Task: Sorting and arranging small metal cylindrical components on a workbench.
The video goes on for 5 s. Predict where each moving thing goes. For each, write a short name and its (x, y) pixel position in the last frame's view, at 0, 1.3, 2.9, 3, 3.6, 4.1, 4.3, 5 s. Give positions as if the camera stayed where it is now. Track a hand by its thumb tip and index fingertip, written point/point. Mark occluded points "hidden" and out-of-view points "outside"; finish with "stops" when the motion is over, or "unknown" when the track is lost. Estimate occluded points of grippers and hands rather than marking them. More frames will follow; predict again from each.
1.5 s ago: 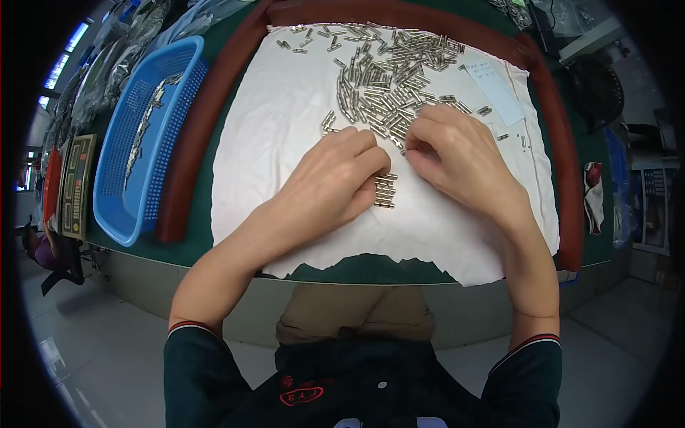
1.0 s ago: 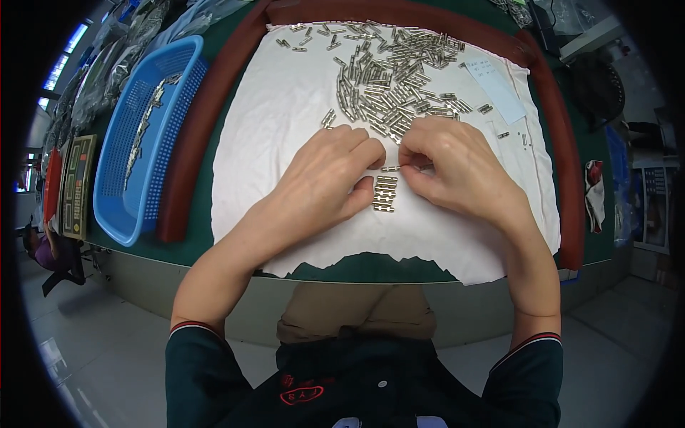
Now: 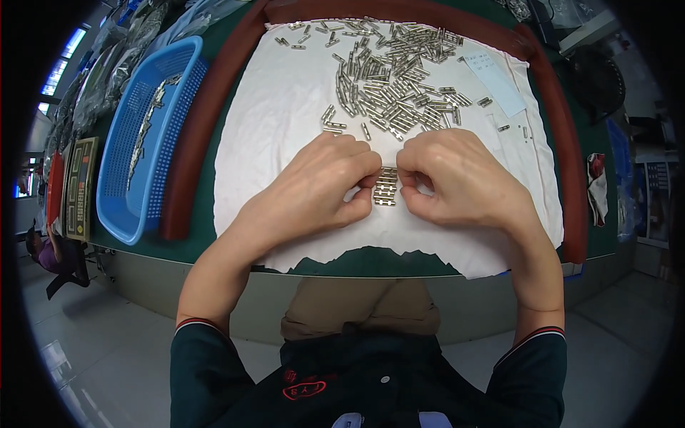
left hand: (357, 193)/(357, 184) (350, 239)/(375, 207) (371, 263)/(379, 169) (372, 262)/(373, 159) (378, 275)/(379, 178) (368, 283)/(372, 216) (373, 290)/(386, 217) (396, 270)/(386, 192)
right hand: (415, 187)/(420, 183) (410, 118)/(417, 123) (410, 116)/(415, 120) (410, 117)/(415, 121) (416, 115)/(421, 119) (416, 115)/(421, 119) (416, 115)/(423, 121) (414, 121)/(419, 124)

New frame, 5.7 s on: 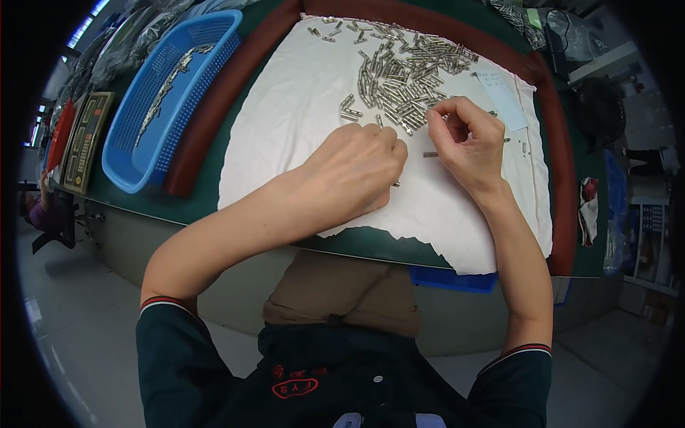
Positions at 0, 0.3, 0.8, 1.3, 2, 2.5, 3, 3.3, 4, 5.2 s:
bunch of small metal cylinders: (396, 182) (397, 179) (400, 175) (402, 171) (372, 176) hidden hidden hidden hidden hidden
bunch of small metal cylinders: hidden hidden hidden (350, 110) (350, 110) (350, 110) (351, 106) (366, 119) (387, 154) (389, 158)
left hand: (373, 180)/(384, 157) (370, 174)/(380, 159) (372, 175)/(389, 156) (370, 168)/(368, 159) (365, 132)/(398, 167) (130, 67)/(132, 67) (339, 118)/(338, 96) (358, 129)/(362, 115) (360, 149)/(376, 137) (366, 153)/(379, 143)
right hand: (428, 115)/(434, 119) (434, 113)/(438, 116) (436, 117)/(440, 121) (428, 126)/(431, 126) (396, 166)/(401, 162) (433, 156)/(435, 157) (376, 135)/(382, 133) (383, 142)/(384, 138) (415, 158)/(418, 155) (411, 163)/(412, 158)

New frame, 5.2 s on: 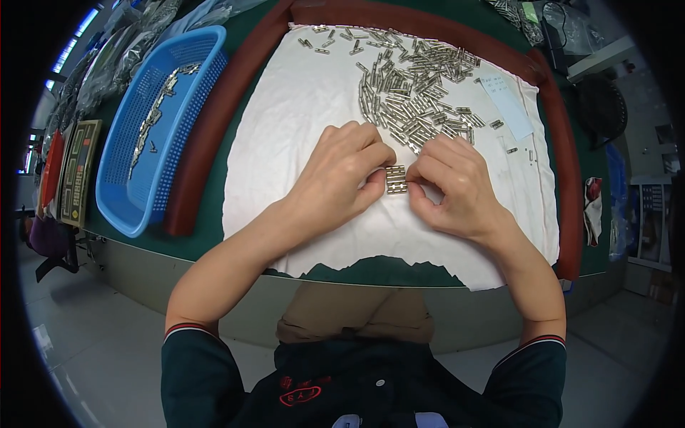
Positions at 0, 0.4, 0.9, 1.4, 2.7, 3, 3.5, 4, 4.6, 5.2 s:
left hand: (371, 174)/(384, 164) (360, 162)/(373, 156) (357, 159)/(372, 153) unknown
right hand: (418, 182)/(420, 179) (419, 200)/(405, 191) (422, 197)/(405, 186) (421, 195)/(399, 182) (449, 135)/(440, 129) (448, 136)/(440, 132) (458, 122)/(448, 114) (461, 114)/(453, 106) (460, 116)/(449, 109) (453, 120)/(443, 115)

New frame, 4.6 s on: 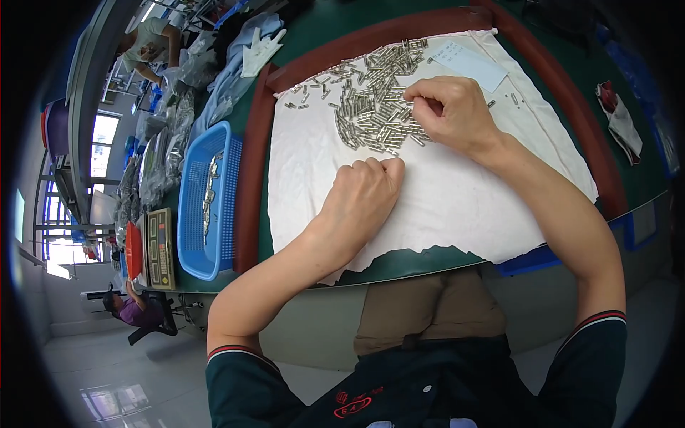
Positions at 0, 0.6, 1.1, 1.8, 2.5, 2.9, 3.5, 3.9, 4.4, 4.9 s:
bunch of small metal cylinders: hidden hidden hidden (388, 144) (393, 172) stops
left hand: (368, 186)/(372, 175) (290, 171)/(283, 168) (185, 183)/(181, 182) (369, 156)/(370, 142) (379, 164)/(379, 152) (376, 165)/(381, 151) (375, 163)/(382, 151) (363, 160)/(370, 148) stops
right hand: (417, 101)/(409, 101) (413, 108)/(405, 109) (400, 139)/(407, 134) (399, 153)/(406, 139) (402, 179)/(400, 171) (413, 168)/(409, 167) (408, 159)/(408, 155) (411, 171)/(406, 169) (418, 177)/(399, 174) (418, 174)/(399, 171)

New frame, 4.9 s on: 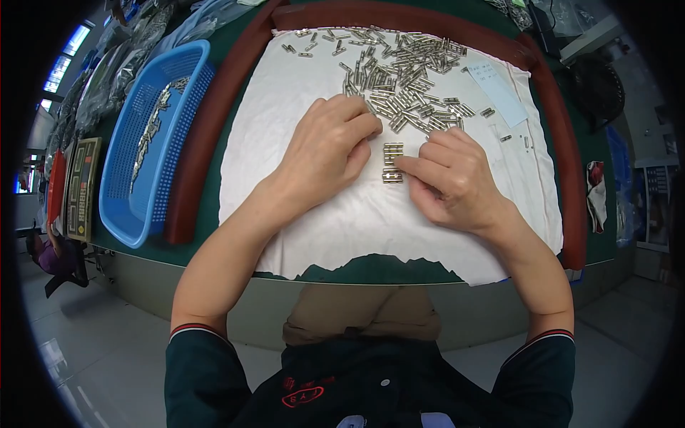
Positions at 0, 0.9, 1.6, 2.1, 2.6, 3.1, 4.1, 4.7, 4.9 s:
bunch of small metal cylinders: (393, 163) (394, 164) (396, 165) (384, 157) (382, 156) (376, 153) (360, 144) (233, 149) hidden
left hand: (360, 143)/(369, 134) (362, 142)/(370, 134) (353, 182)/(383, 167) (352, 190)/(381, 169) (369, 173)/(374, 140) (366, 160)/(370, 154) (370, 146)/(369, 152) (247, 103)/(257, 127) (120, 95)/(130, 104)
right hand: (417, 178)/(402, 169) (418, 175)/(403, 157) (446, 126)/(437, 119) (440, 118)/(432, 114) (457, 102)/(448, 97) (459, 96)/(451, 91) (408, 170)/(414, 170) (446, 118)/(450, 121) (447, 114)/(451, 119)

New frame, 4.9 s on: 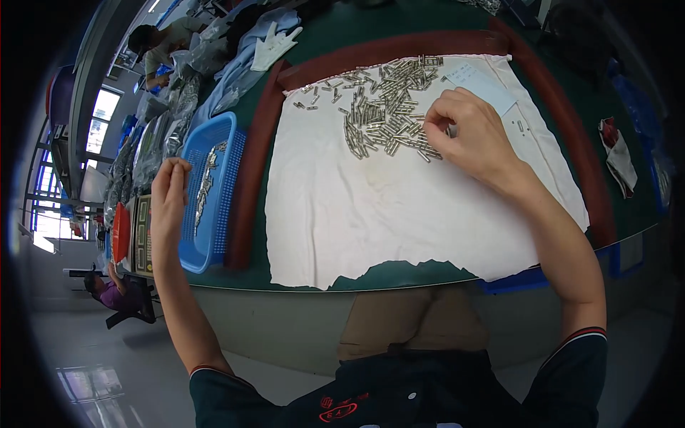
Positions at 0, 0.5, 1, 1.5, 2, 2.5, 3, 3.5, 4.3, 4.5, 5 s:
bunch of small metal cylinders: hidden hidden (426, 151) (423, 156) (422, 175) (419, 187) (421, 185) (418, 191) stops
left hand: (176, 163)/(186, 168) (321, 152)/(324, 140) (410, 153)/(412, 143) (408, 156)/(405, 149) (414, 184)/(411, 177) (412, 205)/(407, 185) (388, 167)/(395, 156) (401, 178)/(407, 169) (395, 196)/(408, 176) (392, 203)/(403, 176) (394, 197)/(403, 178)
right hand: (430, 126)/(436, 129) (433, 158)/(445, 150) (441, 155)/(447, 153) (439, 152)/(441, 151) (433, 159)/(435, 153) (420, 167)/(426, 166) (425, 169)/(427, 165) (435, 168)/(440, 168) (432, 199)/(447, 191) (442, 181)/(452, 178) (439, 181)/(444, 178)

